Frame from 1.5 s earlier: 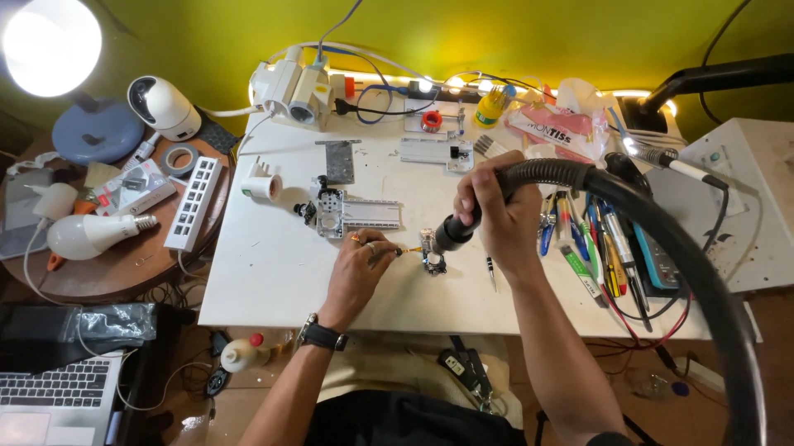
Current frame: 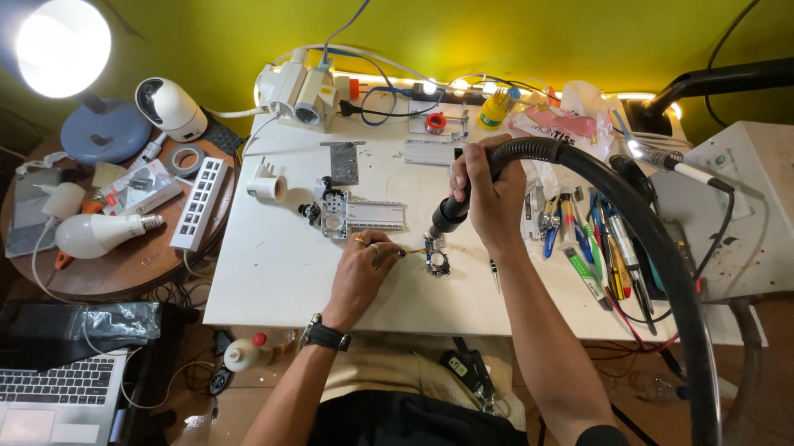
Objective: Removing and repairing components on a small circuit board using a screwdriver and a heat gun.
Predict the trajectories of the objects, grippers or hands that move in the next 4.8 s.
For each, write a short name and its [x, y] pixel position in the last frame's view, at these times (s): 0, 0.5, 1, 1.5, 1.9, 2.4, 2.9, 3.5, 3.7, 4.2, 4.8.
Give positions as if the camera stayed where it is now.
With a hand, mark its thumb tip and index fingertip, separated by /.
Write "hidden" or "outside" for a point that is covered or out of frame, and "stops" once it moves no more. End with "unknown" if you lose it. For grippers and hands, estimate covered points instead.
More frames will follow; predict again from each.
black heat gun with hose: [466, 195] [535, 176] [468, 202] [473, 203] [475, 202] [492, 190] [470, 207] [480, 211] [473, 226] [469, 186] [489, 198]
right hand: [474, 148]/[467, 159] [600, 133]/[585, 140] [485, 157]/[481, 169] [482, 158]/[478, 167] [483, 156]/[477, 168] [527, 145]/[516, 154] [475, 161]/[471, 173] [486, 164]/[479, 178] [475, 179]/[469, 194] [478, 139]/[472, 152] [500, 154]/[491, 168]

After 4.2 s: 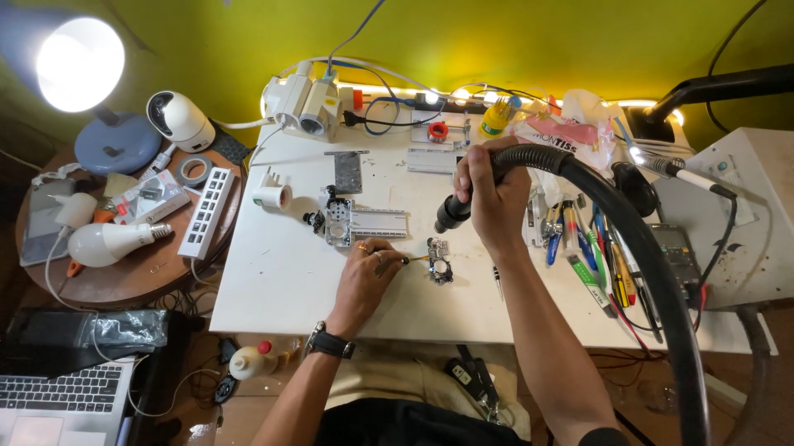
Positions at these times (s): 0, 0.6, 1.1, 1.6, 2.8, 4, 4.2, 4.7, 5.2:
black heat gun with hose: [470, 193] [492, 205] [497, 215] [492, 207] outside outside outside stops
left hand: [400, 265]/[402, 260] [400, 264]/[403, 259] [400, 266]/[403, 260] [401, 266]/[404, 260] [387, 261]/[387, 254] outside outside outside outside
right hand: [478, 147]/[472, 160] [499, 161]/[491, 175] [502, 169]/[497, 184] [503, 164]/[497, 176] outside outside outside outside outside

